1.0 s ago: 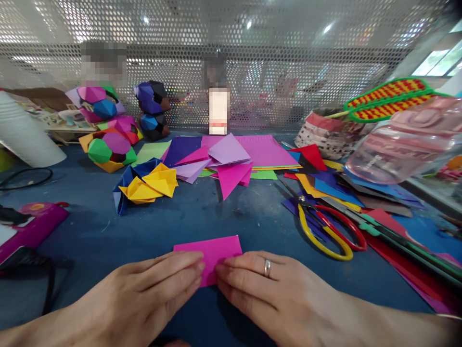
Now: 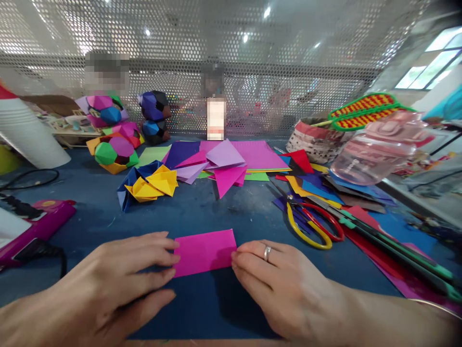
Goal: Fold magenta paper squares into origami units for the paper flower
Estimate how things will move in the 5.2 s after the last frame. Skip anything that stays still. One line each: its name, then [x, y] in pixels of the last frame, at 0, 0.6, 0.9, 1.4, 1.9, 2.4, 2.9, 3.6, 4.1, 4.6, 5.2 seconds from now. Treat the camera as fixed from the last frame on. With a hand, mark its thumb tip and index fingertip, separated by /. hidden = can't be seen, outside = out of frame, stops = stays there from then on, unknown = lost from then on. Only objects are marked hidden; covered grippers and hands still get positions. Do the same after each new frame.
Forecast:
magenta origami paper square: [205, 253] [203, 262] [198, 271] [200, 267] [205, 256] [214, 250] [211, 246] [209, 246] [208, 246] [209, 245] [211, 243]
left hand: [164, 277]/[180, 281] [203, 222]/[207, 229] [211, 235]/[219, 225] [196, 252]/[217, 212] [200, 240]/[201, 213] [190, 269]/[216, 271] [199, 294]/[217, 292] [202, 297]/[211, 293] [204, 295]/[214, 291] [211, 307]/[225, 289] [208, 307]/[226, 286]
right hand: [249, 278]/[232, 282] [217, 260]/[206, 230] [230, 251]/[212, 262] [232, 259]/[221, 268] [231, 275]/[220, 269] [239, 266]/[231, 270] [228, 279]/[230, 275] [214, 252]/[232, 260] [214, 254]/[232, 259] [213, 254]/[232, 258] [213, 257]/[231, 256]

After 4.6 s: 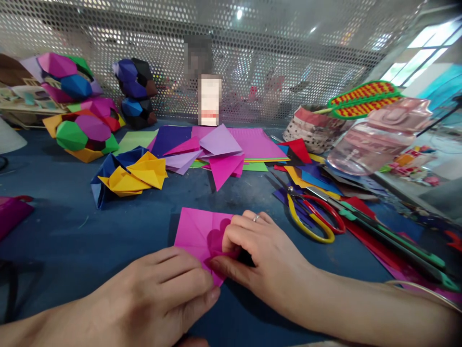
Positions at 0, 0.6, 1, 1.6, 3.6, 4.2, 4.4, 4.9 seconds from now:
magenta origami paper square: [206, 247] [208, 245] [210, 243] [212, 243] [213, 251] [210, 255] [213, 253] [214, 252]
left hand: [212, 329]/[226, 299] [209, 330]/[228, 296] [211, 292]/[225, 291] [204, 290]/[224, 291] unknown
right hand: [211, 256]/[232, 259] [210, 260]/[231, 257] [214, 255]/[225, 239] [238, 240]/[232, 240] [241, 302]/[216, 290] [242, 317]/[212, 294] [241, 315]/[217, 300] [241, 322]/[215, 306]

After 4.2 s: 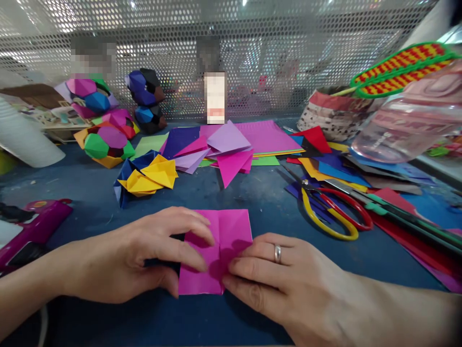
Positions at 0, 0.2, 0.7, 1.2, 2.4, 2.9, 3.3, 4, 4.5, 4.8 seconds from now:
left hand: [182, 278]/[208, 275] [194, 274]/[210, 283] [221, 267]/[216, 279] [218, 259]/[213, 268] [214, 243]/[200, 257] [212, 239]/[195, 252] [210, 247]/[206, 252] [210, 263]/[206, 277] [213, 256]/[206, 269] [216, 256]/[210, 262]
right hand: [248, 310]/[220, 286] [247, 308]/[224, 292] [248, 315]/[223, 298] [247, 320]/[227, 301] [243, 292]/[220, 292] [241, 295]/[218, 294] [241, 310]/[218, 294] [245, 299]/[219, 288] [242, 307]/[218, 295] [248, 316]/[226, 299]

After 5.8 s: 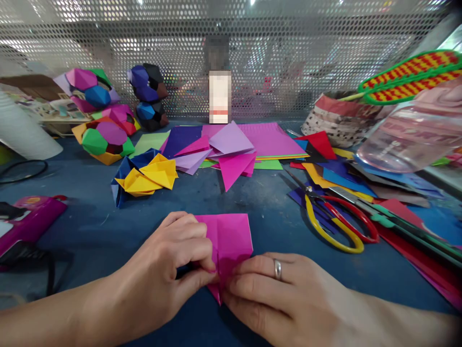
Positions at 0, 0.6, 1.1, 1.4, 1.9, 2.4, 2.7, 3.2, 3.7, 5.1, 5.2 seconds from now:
left hand: [213, 258]/[204, 277] [211, 257]/[204, 272] [213, 260]/[204, 237] [214, 264]/[199, 233] [203, 246]/[186, 222] [209, 308]/[218, 289] [208, 314]/[220, 291] unknown
right hand: [249, 303]/[224, 304] [237, 304]/[222, 308] [222, 294]/[218, 299] [220, 290]/[220, 297] [218, 289]/[220, 295] [224, 307]/[223, 305] [228, 266]/[226, 262] [223, 257]/[231, 268] [227, 255]/[226, 268] [217, 273]/[218, 243] [218, 272]/[217, 239]

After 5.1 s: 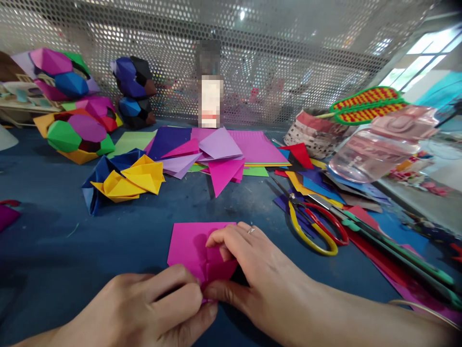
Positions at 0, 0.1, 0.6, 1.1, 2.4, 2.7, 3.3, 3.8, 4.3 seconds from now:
magenta origami paper square: [205, 258] [205, 257] [205, 257] [205, 256] [209, 247] [214, 260] [212, 262] [207, 256] [208, 255]
left hand: [203, 301]/[211, 310] [204, 298]/[205, 309] [204, 301]/[207, 304] [199, 315]/[215, 304] [184, 290]/[197, 273] [182, 284]/[200, 276] [199, 330]/[210, 310] [198, 325]/[210, 303] [195, 319]/[212, 300]
right hand: [207, 284]/[208, 252] [207, 284]/[207, 248] [229, 254]/[212, 236] [231, 247]/[218, 222] [242, 261]/[211, 247] [242, 265]/[224, 283] [231, 301]/[229, 303] [209, 265]/[226, 271] [214, 264]/[228, 265]

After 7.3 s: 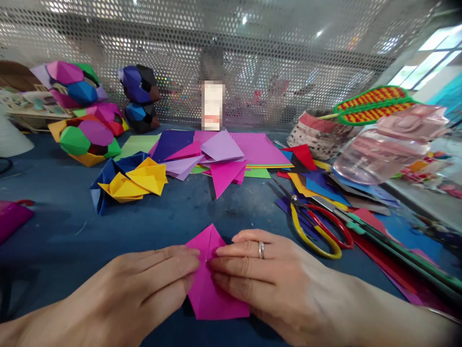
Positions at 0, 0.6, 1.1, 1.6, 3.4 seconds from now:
left hand: [163, 289]/[202, 287] [179, 334]/[203, 313] [178, 325]/[201, 321] [192, 312]/[215, 303] [172, 332]/[199, 334]
right hand: [235, 293]/[213, 285] [227, 295]/[226, 297] [217, 259]/[228, 276] [221, 264]/[230, 279] [235, 250]/[234, 253]

